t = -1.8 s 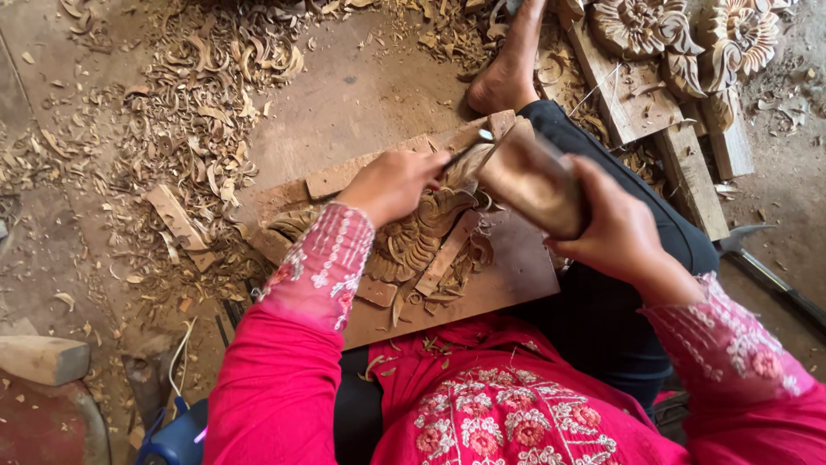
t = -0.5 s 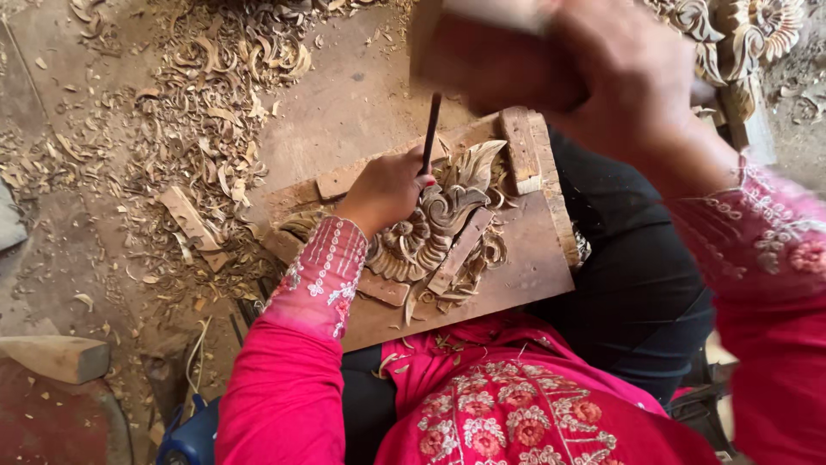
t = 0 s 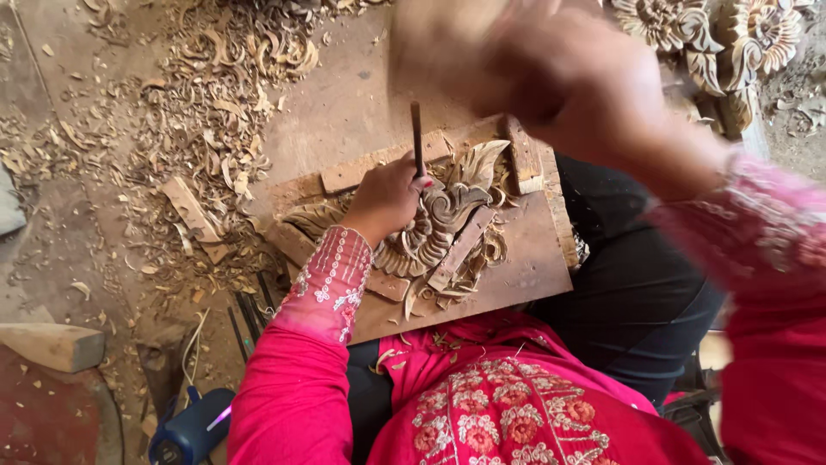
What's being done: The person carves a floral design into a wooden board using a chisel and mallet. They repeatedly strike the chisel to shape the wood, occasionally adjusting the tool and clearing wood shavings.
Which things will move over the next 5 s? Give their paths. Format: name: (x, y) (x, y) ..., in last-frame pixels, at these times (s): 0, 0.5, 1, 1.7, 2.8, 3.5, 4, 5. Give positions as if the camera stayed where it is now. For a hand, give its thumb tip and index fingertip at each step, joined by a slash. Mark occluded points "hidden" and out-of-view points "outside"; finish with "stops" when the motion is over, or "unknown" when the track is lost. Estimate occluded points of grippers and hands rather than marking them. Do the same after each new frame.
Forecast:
wooden mallet: (465, 54) (527, 99) (531, 227) (543, 199) (550, 215) (554, 205) (553, 193) (546, 207)
dark metal chisel: (418, 145) (432, 205) (447, 266) (214, 367) (255, 378) hidden hidden hidden
left hand: (427, 180)/(420, 174) (417, 215)/(424, 214) (440, 265)/(447, 270) (260, 373)/(256, 372) (277, 395)/(276, 397) (295, 356)/(284, 363) (277, 358)/(275, 357) (299, 337)/(287, 339)
right hand: (505, 104)/(507, 22) (539, 177)/(576, 73) (547, 284)/(572, 201) (557, 256)/(583, 177) (559, 262)/(564, 190) (556, 252)/(577, 179) (565, 249)/(597, 179) (553, 260)/(589, 191)

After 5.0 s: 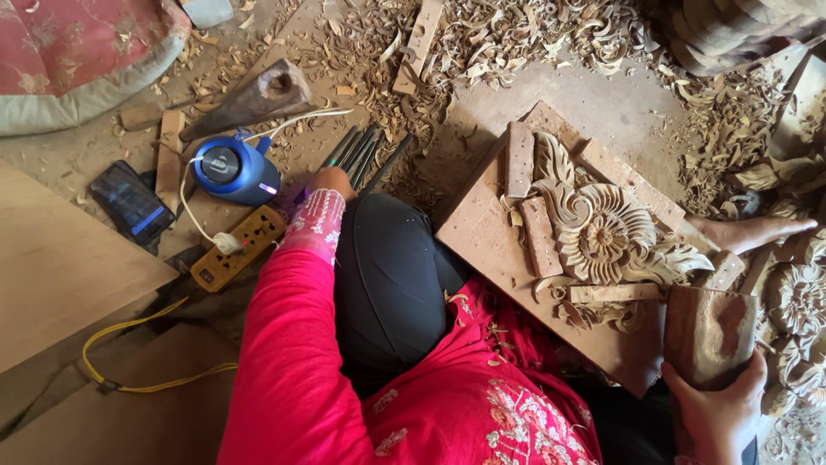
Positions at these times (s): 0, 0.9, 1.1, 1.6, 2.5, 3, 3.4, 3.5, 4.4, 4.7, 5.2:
wooden mallet: (709, 336) (699, 341) (687, 337) (675, 361) (705, 366) (697, 380) (690, 382) (686, 379) stops
long steel gouge chisel: hidden (476, 96) (579, 174) (576, 239) (564, 215) (578, 231) (605, 222) (609, 225) (629, 221) (631, 228) (633, 228)
left hand: (355, 195)/(340, 184) (498, 111)/(496, 115) (594, 182)/(588, 181) (583, 234)/(572, 233) (578, 212)/(567, 209) (594, 241)/(582, 234) (623, 238)/(614, 228) (632, 243)/(620, 238) (641, 241)/(634, 232) (643, 247)/(637, 236) (648, 247)/(641, 236)
right hand: (667, 367)/(754, 357) (657, 372)/(751, 361) (645, 373)/(737, 359) (645, 406)/(713, 379) (663, 402)/(748, 389) (652, 416)/(736, 405) (651, 418)/(735, 404) (647, 415)/(732, 401) (643, 414)/(728, 400) stops

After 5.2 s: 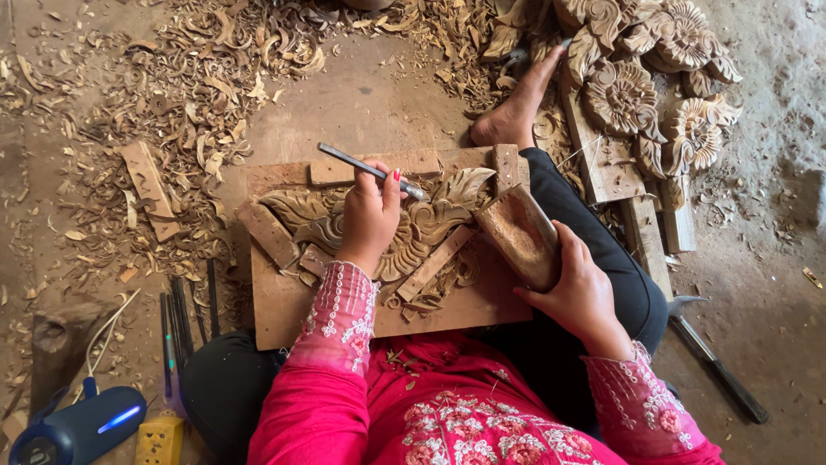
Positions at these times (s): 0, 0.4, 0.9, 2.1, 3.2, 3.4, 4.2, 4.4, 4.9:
wooden mallet: (521, 236) (520, 239) (497, 54) (525, 146) (507, 212) (507, 213) (506, 193) (516, 16) (432, 1)
long steel gouge chisel: (372, 171) (376, 175) (408, 163) (291, 161) (368, 105) (369, 102) (373, 102) (382, 103) (411, 103)
left hand: (396, 173)/(385, 169) (400, 177)/(389, 173) (420, 171)/(414, 167) (334, 162)/(332, 163) (387, 116)/(375, 113) (389, 114)/(377, 112) (393, 118)/(382, 114) (401, 121)/(390, 119) (420, 129)/(406, 113)
right hand: (518, 289)/(558, 220) (520, 289)/(555, 222) (505, 136)/(551, 47) (530, 213)/(568, 128) (512, 264)/(541, 190) (513, 264)/(542, 190) (516, 239)/(542, 165) (488, 77)/outside (478, 29)/outside

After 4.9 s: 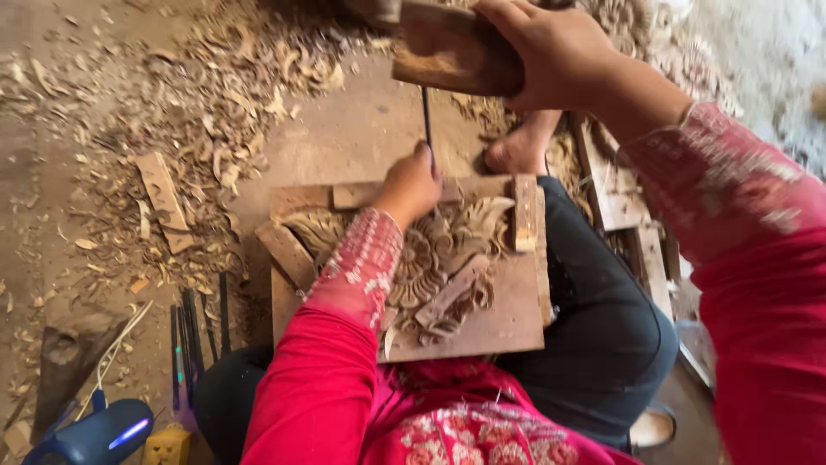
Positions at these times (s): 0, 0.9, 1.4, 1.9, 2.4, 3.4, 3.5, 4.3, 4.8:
wooden mallet: (458, 52) (606, 196) (656, 142) (554, 232) (545, 232) (539, 223) (540, 223) (565, 202) (575, 145)
long steel gouge chisel: (429, 139) (421, 164) (481, 186) (355, 153) (411, 136) (381, 172) (393, 166) (469, 178) (477, 174)
left hand: (436, 165)/(423, 149) (432, 181)/(422, 179) (459, 198)/(461, 185) (385, 160)/(372, 162) (427, 163)/(417, 158) (406, 179)/(402, 180) (421, 180)/(408, 179) (468, 189)/(467, 175) (455, 187)/(456, 177)
right hand: (503, 80)/(495, 13) (587, 253)/(645, 184) (598, 241)/(621, 140) (558, 287)/(588, 204) (550, 284)/(582, 200) (552, 277)/(578, 201) (553, 279)/(578, 203) (565, 255)/(608, 183) (583, 200)/(639, 137)

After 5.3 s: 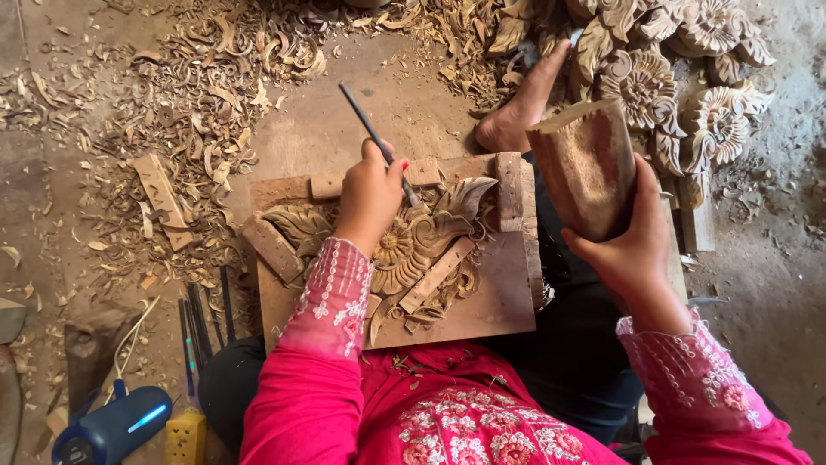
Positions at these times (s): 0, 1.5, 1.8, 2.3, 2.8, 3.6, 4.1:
wooden mallet: (585, 171) (513, 130) (494, 120) (372, 36) outside (511, 229) (607, 87)
long steel gouge chisel: (379, 145) (354, 134) (357, 134) (374, 131) (395, 120) (390, 144) (440, 150)
left hand: (402, 158)/(386, 154) (375, 145)/(361, 143) (377, 145)/(365, 143) (387, 149)/(366, 134) (407, 151)/(391, 132) (402, 165)/(389, 157) (414, 175)/(420, 155)
right hand: (566, 233)/(637, 155) (513, 207)/(571, 108) (499, 197)/(555, 94) (436, 53)/outside (429, 16)/outside (522, 286)/(547, 206) (535, 174)/(597, 94)

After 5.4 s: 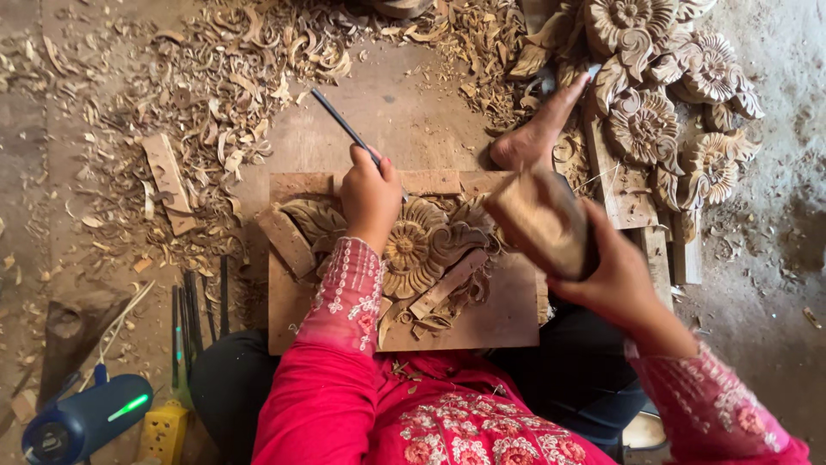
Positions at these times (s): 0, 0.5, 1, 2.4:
wooden mallet: (542, 222) (376, 35) hidden (558, 202)
long steel gouge chisel: (361, 145) (382, 137) (407, 125) (326, 135)
left hand: (385, 159)/(373, 156) (403, 156)/(385, 145) (418, 151)/(401, 133) (342, 148)/(333, 149)
right hand: (549, 277)/(578, 193) (442, 48)/(408, 2) unknown

